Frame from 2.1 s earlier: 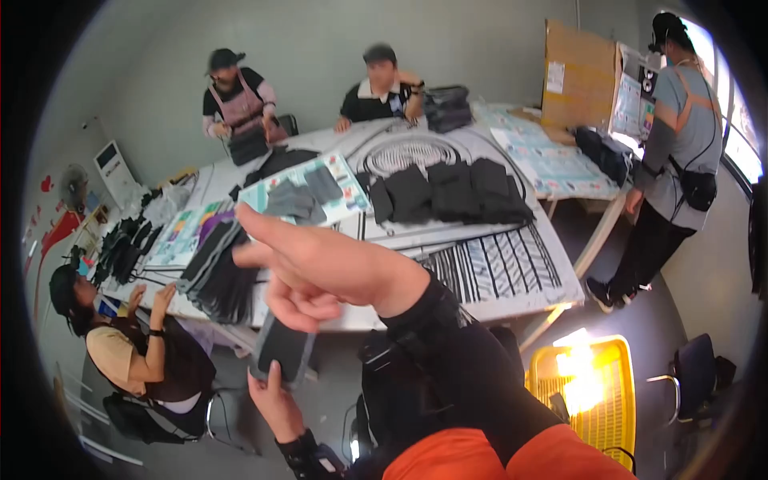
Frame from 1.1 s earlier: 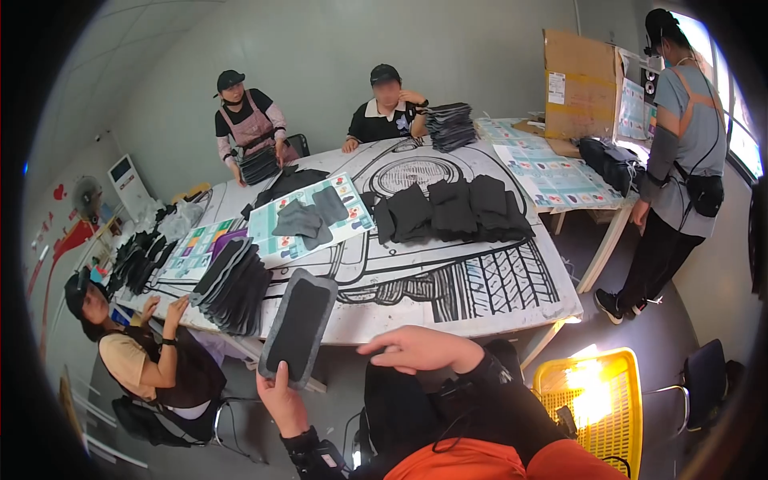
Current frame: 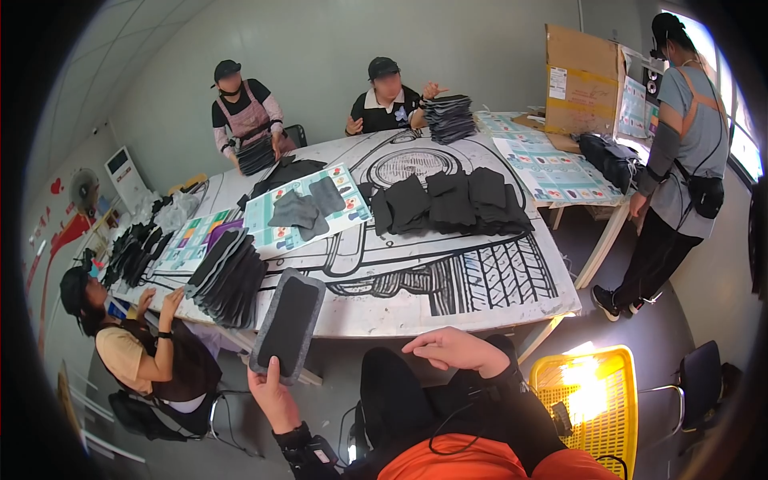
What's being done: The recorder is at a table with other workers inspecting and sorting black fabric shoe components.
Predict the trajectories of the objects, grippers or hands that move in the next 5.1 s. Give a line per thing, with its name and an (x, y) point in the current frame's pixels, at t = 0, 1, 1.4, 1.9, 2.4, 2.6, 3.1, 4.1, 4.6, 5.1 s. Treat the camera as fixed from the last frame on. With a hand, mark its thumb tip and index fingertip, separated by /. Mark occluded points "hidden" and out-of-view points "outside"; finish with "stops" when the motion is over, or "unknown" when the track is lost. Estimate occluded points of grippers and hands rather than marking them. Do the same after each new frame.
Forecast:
black fabric pad with grey border: (288, 325) (293, 308) (293, 308) (293, 308) (293, 308) (293, 308) (293, 308) (293, 308) (319, 292) (318, 295)
left hand: (271, 358)/(264, 349) (266, 314)/(231, 304) (257, 232)/(245, 222) (425, 240)/(428, 188) (380, 258)/(405, 277) (328, 205)/(297, 198) (294, 200)/(276, 192) (271, 314)/(265, 323) (291, 312)/(270, 307) (302, 308)/(275, 297)
right hand: (416, 351)/(405, 353) (457, 266)/(474, 221) (507, 273)/(513, 240) (581, 246)/(628, 191) (624, 290)/(611, 294) (584, 284)/(570, 296) (476, 316)/(489, 270) (478, 290)/(468, 279) (488, 306)/(478, 322) (479, 298)/(472, 311)

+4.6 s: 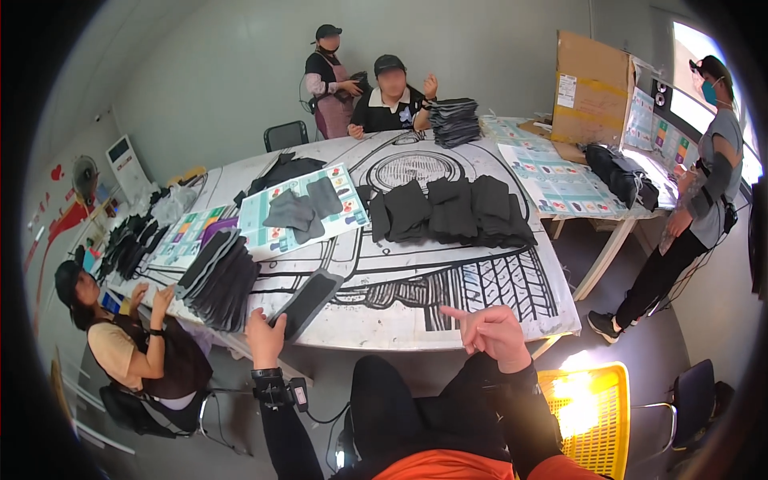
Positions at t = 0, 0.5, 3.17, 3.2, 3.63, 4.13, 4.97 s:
black fabric pad with grey border: (305, 305) (306, 305) (196, 206) (194, 209) (198, 261) (212, 252) (212, 252)
left hand: (280, 316)/(259, 309) (291, 311)/(264, 298) (168, 238)/(168, 231) (166, 233)/(165, 225) (170, 275)/(157, 271) (178, 338)/(159, 348) outside
right hand: (482, 325)/(471, 340) (473, 313)/(465, 326) (458, 299)/(452, 298) (459, 298)/(453, 296) (456, 300)/(451, 298) (581, 272)/(583, 259) unknown

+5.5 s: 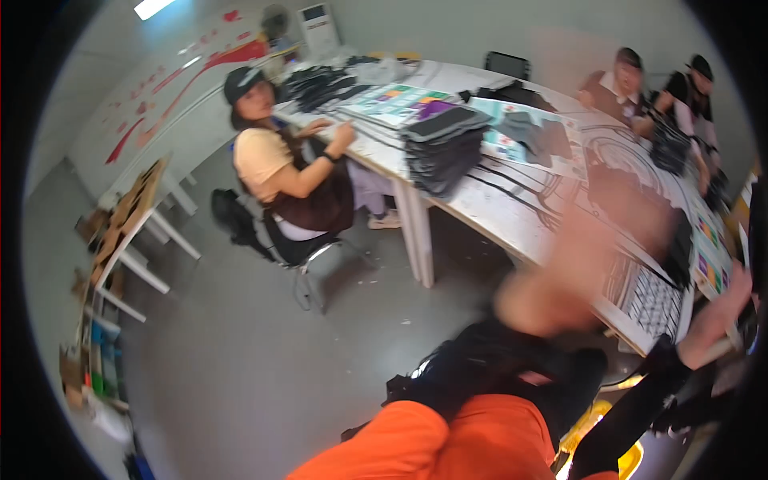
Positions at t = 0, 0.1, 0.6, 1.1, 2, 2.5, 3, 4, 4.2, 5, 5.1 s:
left hand: (585, 273)/(589, 228) (678, 389)/(695, 377) (650, 380)/(662, 376) (654, 331)/(667, 319) (533, 133)/(517, 124) (650, 255)/(669, 234) (561, 230)/(564, 222) (600, 269)/(616, 246) (574, 255)/(585, 240) (556, 235)/(561, 236) (554, 236)/(559, 236)
right hand: (724, 303)/(743, 293) (603, 280)/(618, 239) (550, 296)/(543, 271) (564, 304)/(561, 282) unknown

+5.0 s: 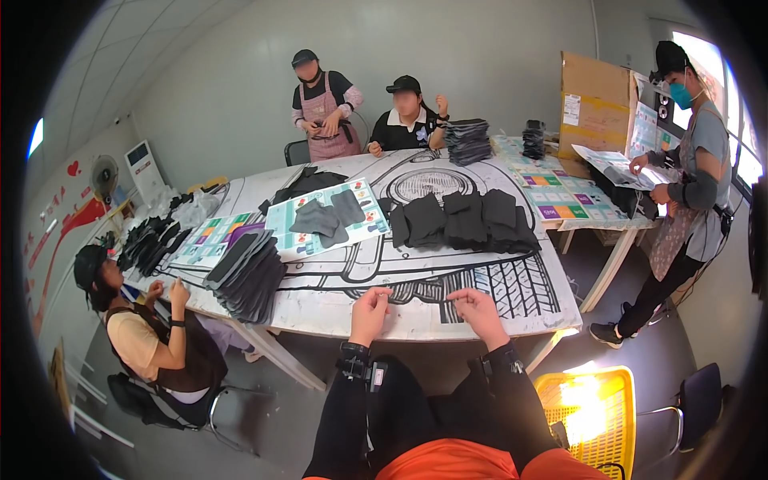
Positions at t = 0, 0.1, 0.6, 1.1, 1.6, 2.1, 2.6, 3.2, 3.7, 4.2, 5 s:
left hand: (385, 295)/(391, 292) (384, 296)/(390, 294) (383, 294)/(388, 289) (378, 293)/(370, 277) (380, 293)/(376, 278) (381, 297)/(377, 282) (387, 285)/(372, 255) (385, 294)/(388, 302) (385, 295)/(390, 304) unknown

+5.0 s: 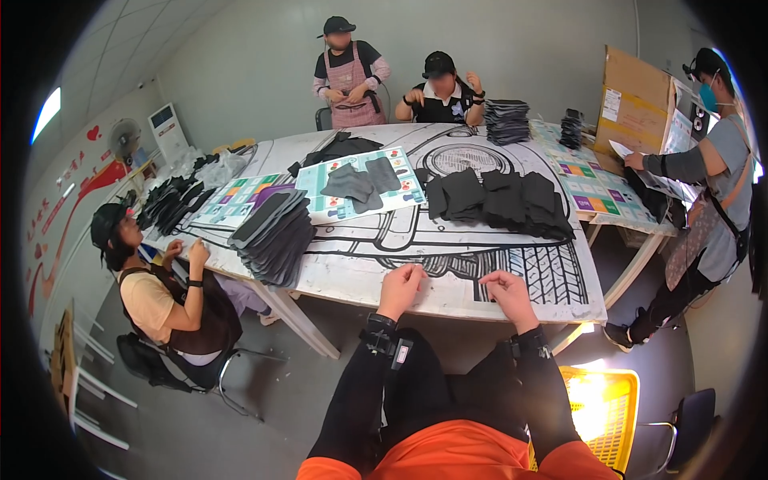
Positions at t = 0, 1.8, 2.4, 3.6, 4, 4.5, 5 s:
left hand: (419, 267)/(423, 276) (284, 360)/(268, 310) (422, 294)/(413, 277) (432, 261)/(432, 265) stops
right hand: (489, 287)/(481, 283) (441, 366)/(433, 329) (493, 290)/(502, 275) (506, 278)/(505, 280) stops

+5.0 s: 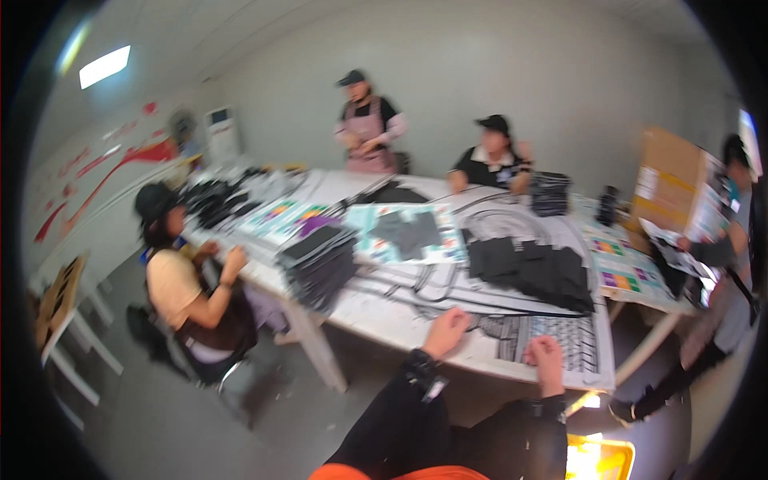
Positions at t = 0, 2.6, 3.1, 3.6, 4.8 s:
left hand: (466, 317)/(464, 318) (232, 389)/(201, 325) (472, 315)/(473, 309) (456, 315)/(459, 312) (451, 318)/(444, 301)
right hand: (530, 340)/(528, 344) (620, 326)/(634, 297) (520, 339)/(520, 333) (518, 345)/(515, 342) (515, 346)/(512, 344)

